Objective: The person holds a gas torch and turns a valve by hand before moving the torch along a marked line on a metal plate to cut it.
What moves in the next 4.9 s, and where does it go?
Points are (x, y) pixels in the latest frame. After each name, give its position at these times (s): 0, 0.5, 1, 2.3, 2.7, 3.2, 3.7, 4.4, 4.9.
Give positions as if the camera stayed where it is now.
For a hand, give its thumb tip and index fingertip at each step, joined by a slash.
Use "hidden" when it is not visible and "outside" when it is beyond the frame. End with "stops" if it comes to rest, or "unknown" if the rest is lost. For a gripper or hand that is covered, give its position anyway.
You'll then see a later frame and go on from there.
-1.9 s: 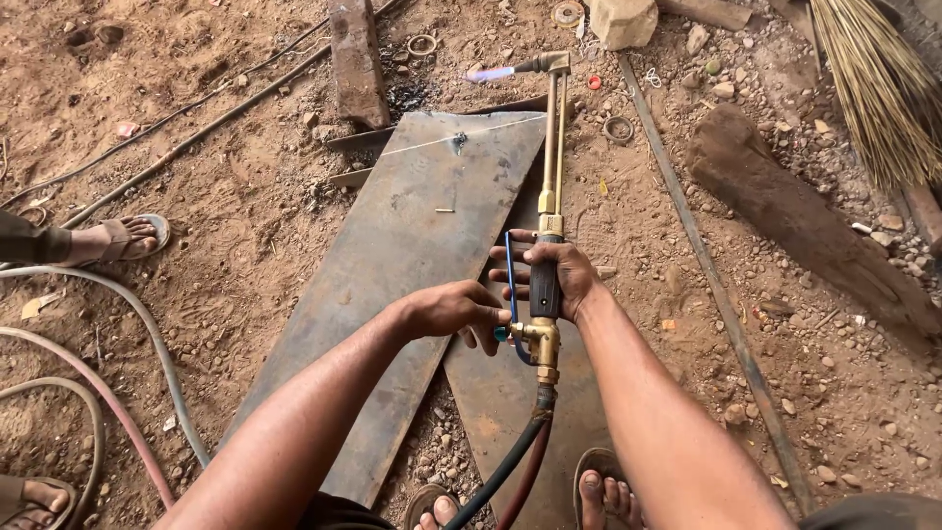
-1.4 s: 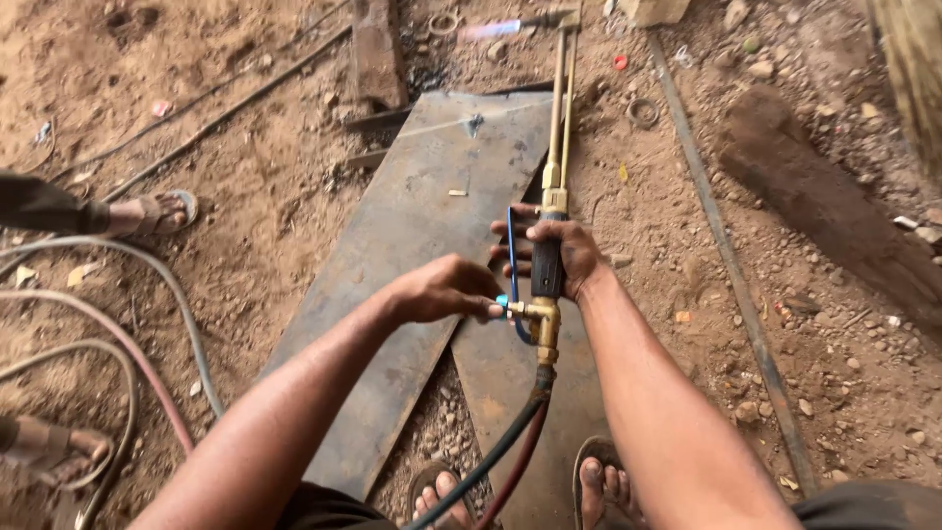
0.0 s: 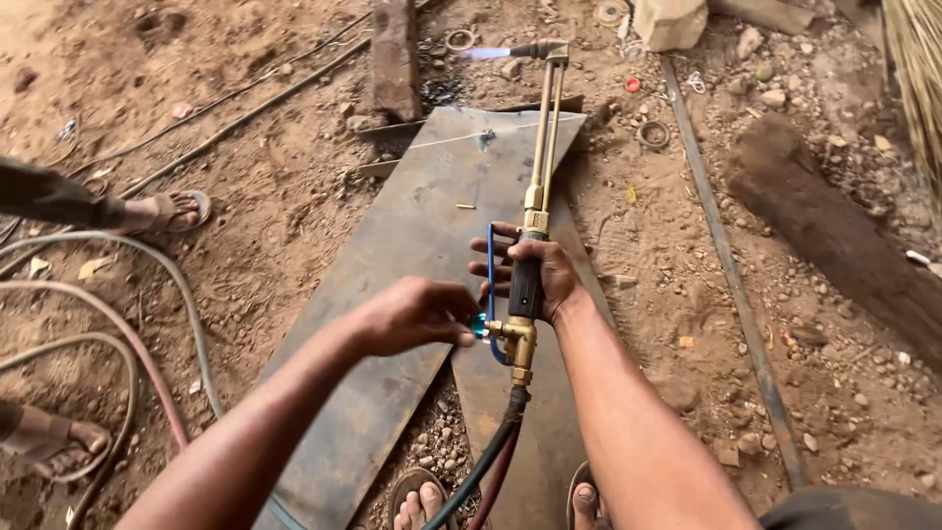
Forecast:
brass gas cutting torch: (534, 228) (524, 226) (617, 182) (609, 190) (600, 172) (634, 189) (696, 210) (689, 209) (697, 217)
left hand: (469, 327)/(473, 311) (464, 333)/(470, 314) (576, 276)/(580, 265) (529, 277)/(538, 276) (636, 160)/(607, 175) (658, 185)/(634, 195) (729, 201)/(689, 215) (717, 205)/(677, 217) (715, 217)/(681, 222)
right hand: (516, 249)/(492, 224) (502, 250)/(477, 222) (532, 226)/(511, 200) (580, 215)/(572, 192) (583, 185)/(579, 181) (628, 208)/(613, 214) (690, 215)/(662, 225) (681, 214)/(659, 230) (703, 203)/(668, 226)

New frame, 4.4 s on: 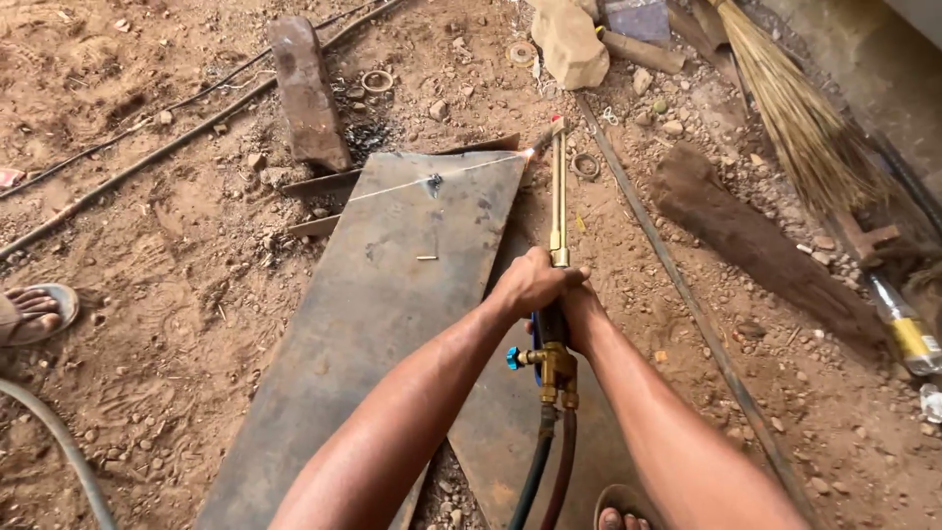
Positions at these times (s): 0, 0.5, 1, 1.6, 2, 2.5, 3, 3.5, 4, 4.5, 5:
right hand: (551, 271)/(535, 287) (568, 260)/(541, 282) (566, 250)/(536, 278) (571, 254)/(541, 281) (571, 252)/(539, 283) (573, 257)/(541, 281) (573, 251)/(540, 285) (572, 250)/(541, 285) (572, 250)/(543, 282) (573, 251)/(546, 278) (573, 261)/(549, 280)

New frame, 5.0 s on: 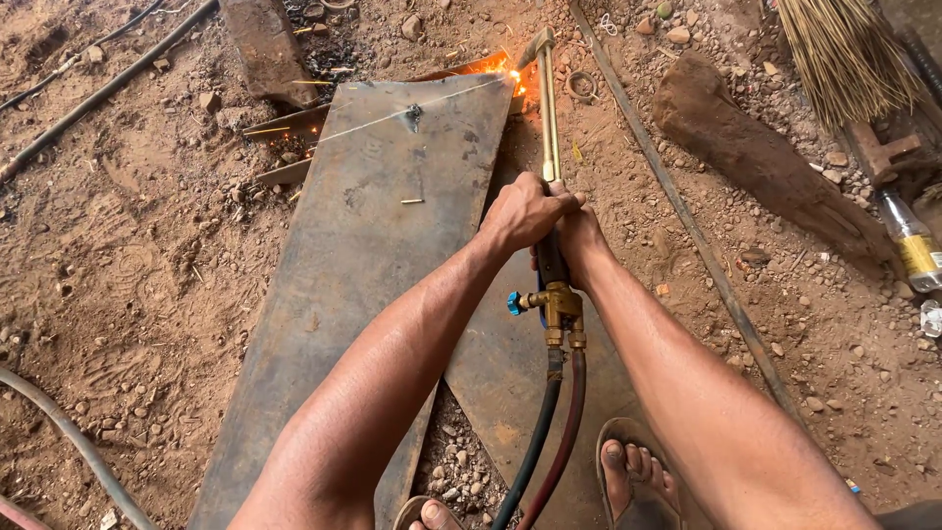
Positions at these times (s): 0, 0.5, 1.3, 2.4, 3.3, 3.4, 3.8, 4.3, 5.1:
left hand: (580, 196)/(549, 212) (578, 196)/(547, 212) (571, 193)/(536, 202) (572, 191)/(538, 203) (571, 190)/(535, 200) (569, 190)/(535, 200) (567, 190)/(533, 201) stops

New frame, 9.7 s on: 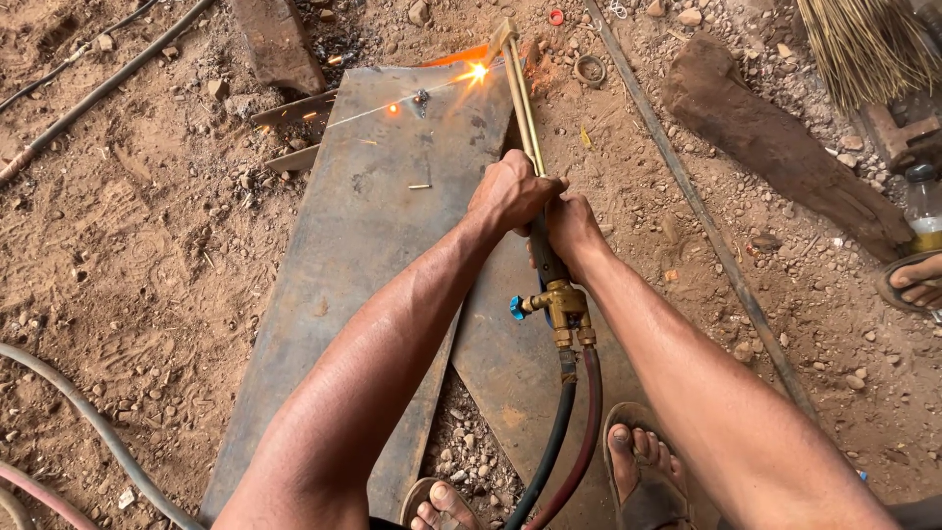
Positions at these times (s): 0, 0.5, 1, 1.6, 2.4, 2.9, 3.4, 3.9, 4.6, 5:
right hand: (558, 199)/(534, 216) (558, 197)/(531, 216) (556, 196)/(529, 214) (554, 203)/(529, 218) (550, 201)/(524, 219) (549, 202)/(523, 220) (548, 203)/(522, 221) (546, 207)/(519, 224) stops

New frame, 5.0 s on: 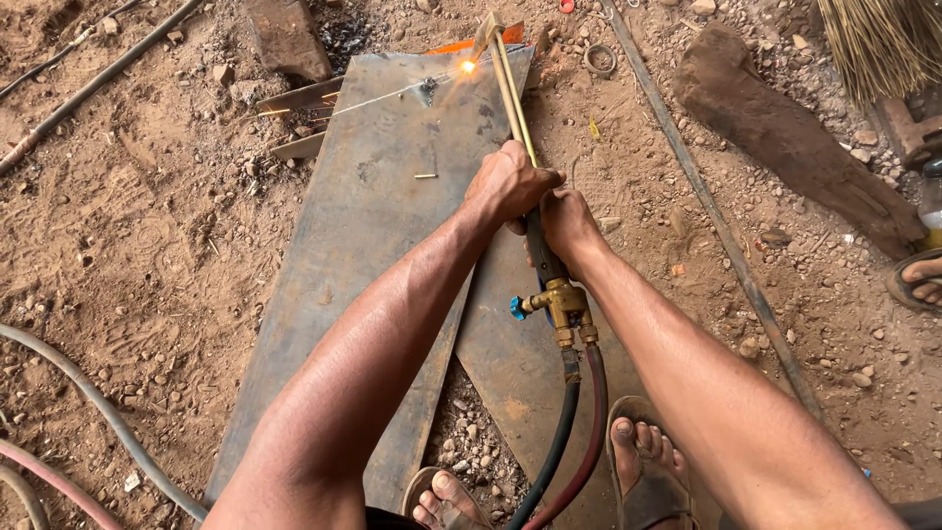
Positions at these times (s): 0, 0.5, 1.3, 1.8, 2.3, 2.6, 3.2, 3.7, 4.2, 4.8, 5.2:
left hand: (561, 172)/(531, 186) (561, 172)/(531, 188) (557, 172)/(528, 187) (557, 171)/(527, 185) (556, 171)/(524, 184) (555, 172)/(520, 181) (554, 170)/(523, 188) (551, 171)/(522, 187) (547, 173)/(520, 190) (547, 177)/(519, 189) (534, 146)/(502, 164)
right hand: (551, 197)/(522, 215) (551, 198)/(522, 216) (548, 203)/(521, 218) (548, 199)/(520, 216) (542, 191)/(517, 214) (542, 193)/(517, 215) (540, 193)/(514, 211) (539, 189)/(511, 206) (536, 192)/(513, 212) (540, 189)/(512, 212) (517, 206)/(498, 189)

